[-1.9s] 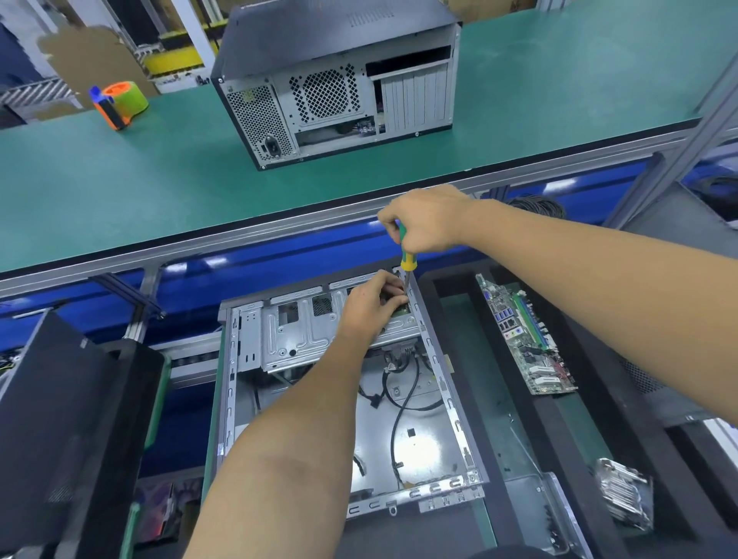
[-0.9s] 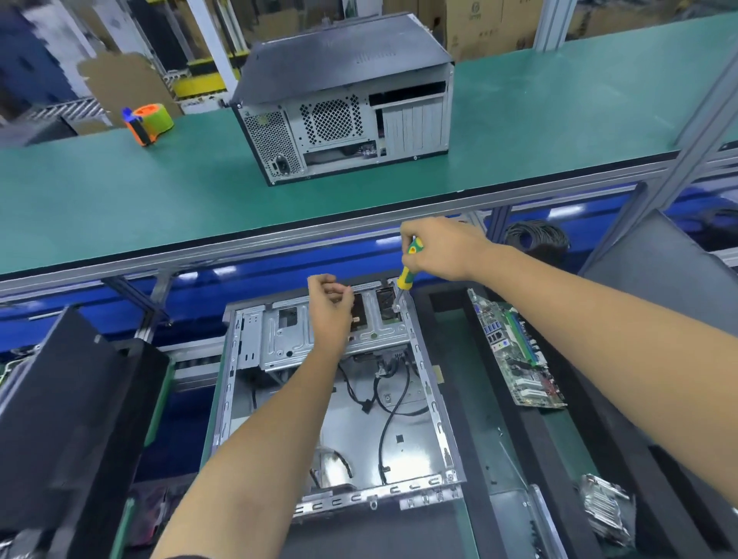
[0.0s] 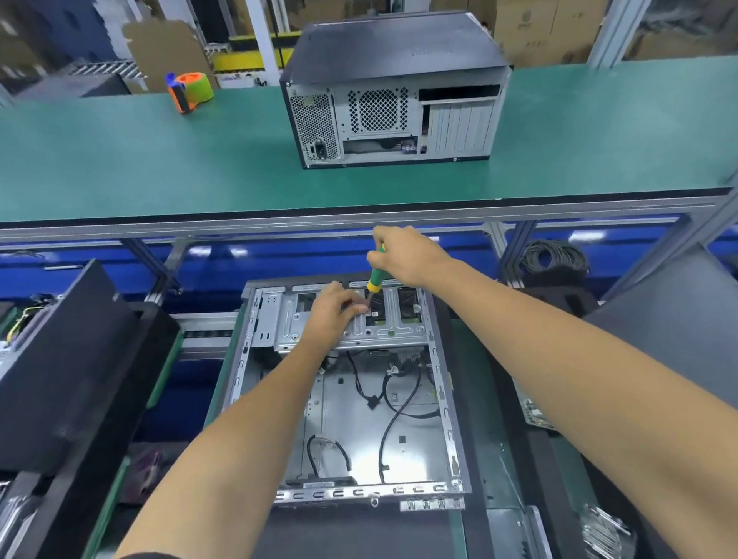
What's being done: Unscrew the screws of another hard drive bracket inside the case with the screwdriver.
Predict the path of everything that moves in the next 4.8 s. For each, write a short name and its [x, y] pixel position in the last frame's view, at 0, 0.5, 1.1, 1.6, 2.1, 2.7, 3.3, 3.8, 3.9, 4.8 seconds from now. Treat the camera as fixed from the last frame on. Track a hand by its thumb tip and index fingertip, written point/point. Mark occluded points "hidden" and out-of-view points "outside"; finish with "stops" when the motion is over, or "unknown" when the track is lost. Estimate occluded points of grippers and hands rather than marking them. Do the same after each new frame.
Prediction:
right hand: [376, 254]/[390, 256] [354, 247]/[368, 249] [348, 246]/[364, 249] [345, 250]/[360, 249] [351, 258]/[356, 255] [361, 258]/[360, 254] [365, 262]/[364, 263] [350, 255]/[365, 259] [365, 263]/[368, 260] [359, 258]/[359, 268]

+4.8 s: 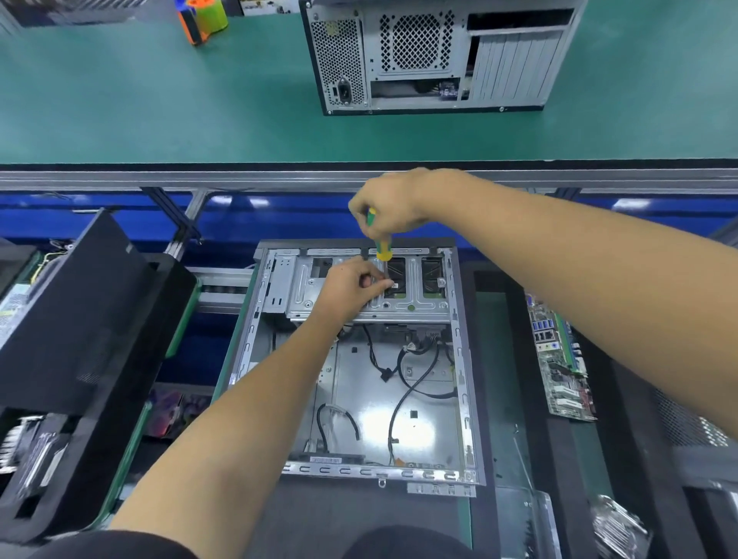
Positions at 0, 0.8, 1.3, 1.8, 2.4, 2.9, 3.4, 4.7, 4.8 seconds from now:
right hand: [381, 224]/[381, 237] [372, 222]/[387, 218] [385, 214]/[395, 213] [373, 219]/[381, 224] [378, 228]/[355, 226] [377, 234]/[367, 222] [365, 218]/[370, 210] [385, 230]/[370, 227] [387, 239]/[366, 227]

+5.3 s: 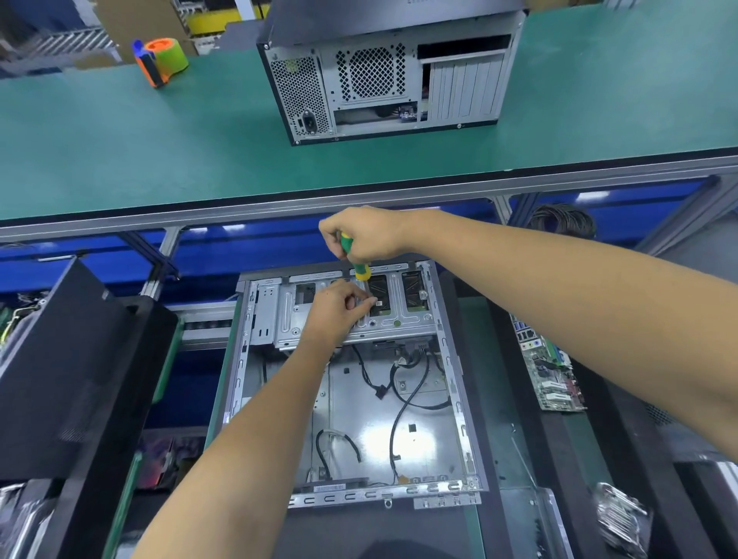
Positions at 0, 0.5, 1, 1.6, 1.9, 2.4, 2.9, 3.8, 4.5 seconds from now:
green and yellow screwdriver: [362, 273] [369, 258] [419, 267] [435, 278] [433, 276] [433, 277] [430, 278] [578, 439] [623, 459]
left hand: [373, 301]/[363, 305] [372, 297]/[363, 299] [374, 294]/[363, 297] [393, 281]/[392, 286] [435, 313]/[428, 307] [432, 312]/[421, 308] [432, 312]/[421, 308] [546, 398]/[557, 408] [532, 512]/[524, 506]
right hand: [363, 255]/[342, 253] [364, 233]/[356, 223] [416, 241]/[410, 229] [433, 251]/[426, 242] [431, 249]/[424, 240] [431, 249]/[423, 239] [426, 252]/[418, 241] [569, 486]/[577, 494] [621, 507]/[629, 517]

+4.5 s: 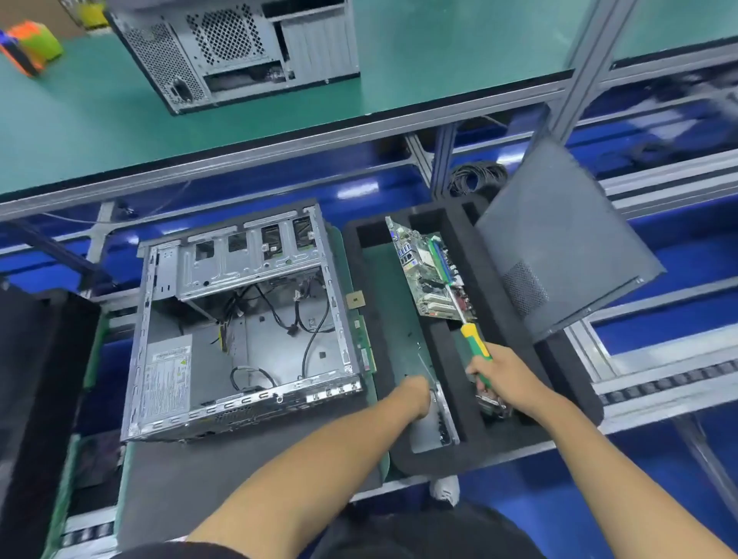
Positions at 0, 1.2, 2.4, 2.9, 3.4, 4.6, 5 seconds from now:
green and yellow screwdriver: [470, 332] [310, 243] [289, 259] [291, 258] [290, 257] [295, 254] [298, 250]
black power cable bundle: [296, 317] [299, 301] [282, 332] [286, 330] [289, 334] [297, 314] [301, 316]
left hand: [420, 397]/[419, 396] [297, 282]/[301, 295] [299, 278]/[309, 290] [301, 283]/[308, 294] [302, 277]/[315, 287] [267, 283]/[279, 296] [279, 284]/[296, 295]
right hand: [471, 368]/[477, 374] [316, 261]/[326, 262] [302, 277]/[300, 265] [305, 277]/[303, 268] [304, 277]/[306, 269] [309, 274]/[307, 266] [310, 270]/[311, 266]

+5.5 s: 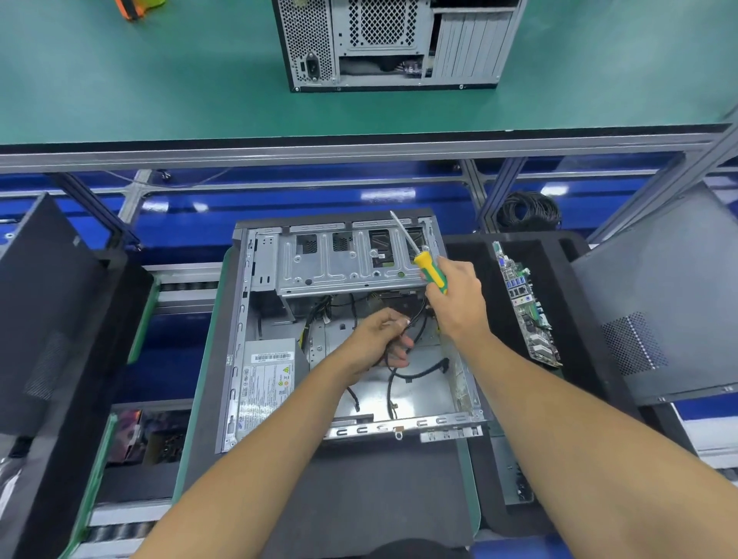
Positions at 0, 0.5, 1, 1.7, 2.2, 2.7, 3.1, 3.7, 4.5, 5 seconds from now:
black power cable bundle: [393, 357] [408, 340] [384, 353] [355, 374] [262, 355] [346, 361] [346, 338] [268, 317] [364, 381] [349, 358]
left hand: [404, 321]/[406, 327] [425, 293]/[425, 309] [428, 292]/[435, 309] [377, 317]/[372, 337] [314, 313]/[286, 315] [329, 400]/[330, 392] [333, 356]/[322, 353] [262, 349]/[253, 312] [369, 442]/[355, 444] [380, 328]/[358, 336]

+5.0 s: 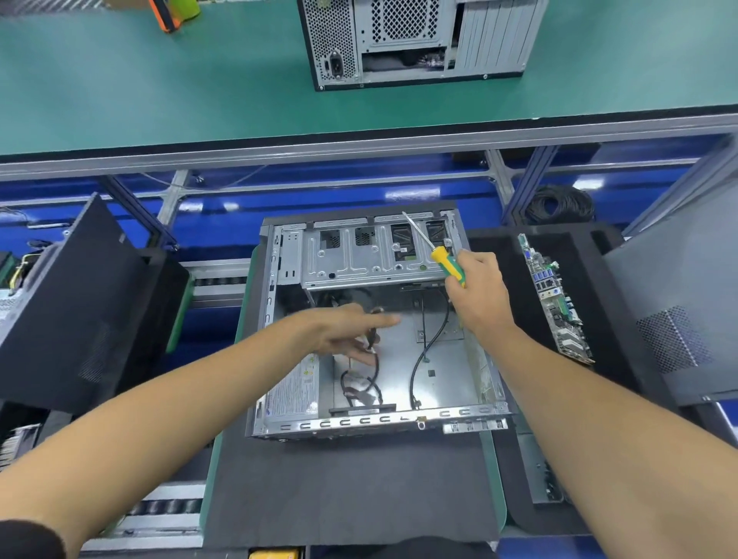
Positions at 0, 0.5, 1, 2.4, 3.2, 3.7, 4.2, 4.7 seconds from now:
green and yellow screwdriver: [442, 256] [441, 257] [442, 257] [427, 266] [399, 202] [396, 201] [392, 204] [396, 197]
black power cable bundle: [371, 346] [352, 341] [351, 337] [359, 332] stops
left hand: [402, 318]/[381, 327] [395, 291]/[380, 303] [369, 312]/[357, 309] [387, 253]/[385, 253] [395, 235]/[394, 234] [395, 240]/[393, 238] [394, 241]/[391, 243] [395, 235]/[393, 234]
right hand: [453, 277]/[457, 279] [453, 280]/[457, 281] [453, 279]/[456, 280] [447, 285]/[458, 272] [394, 163]/[400, 177] [384, 158]/[392, 175] [380, 162]/[392, 176] [387, 163]/[404, 168]

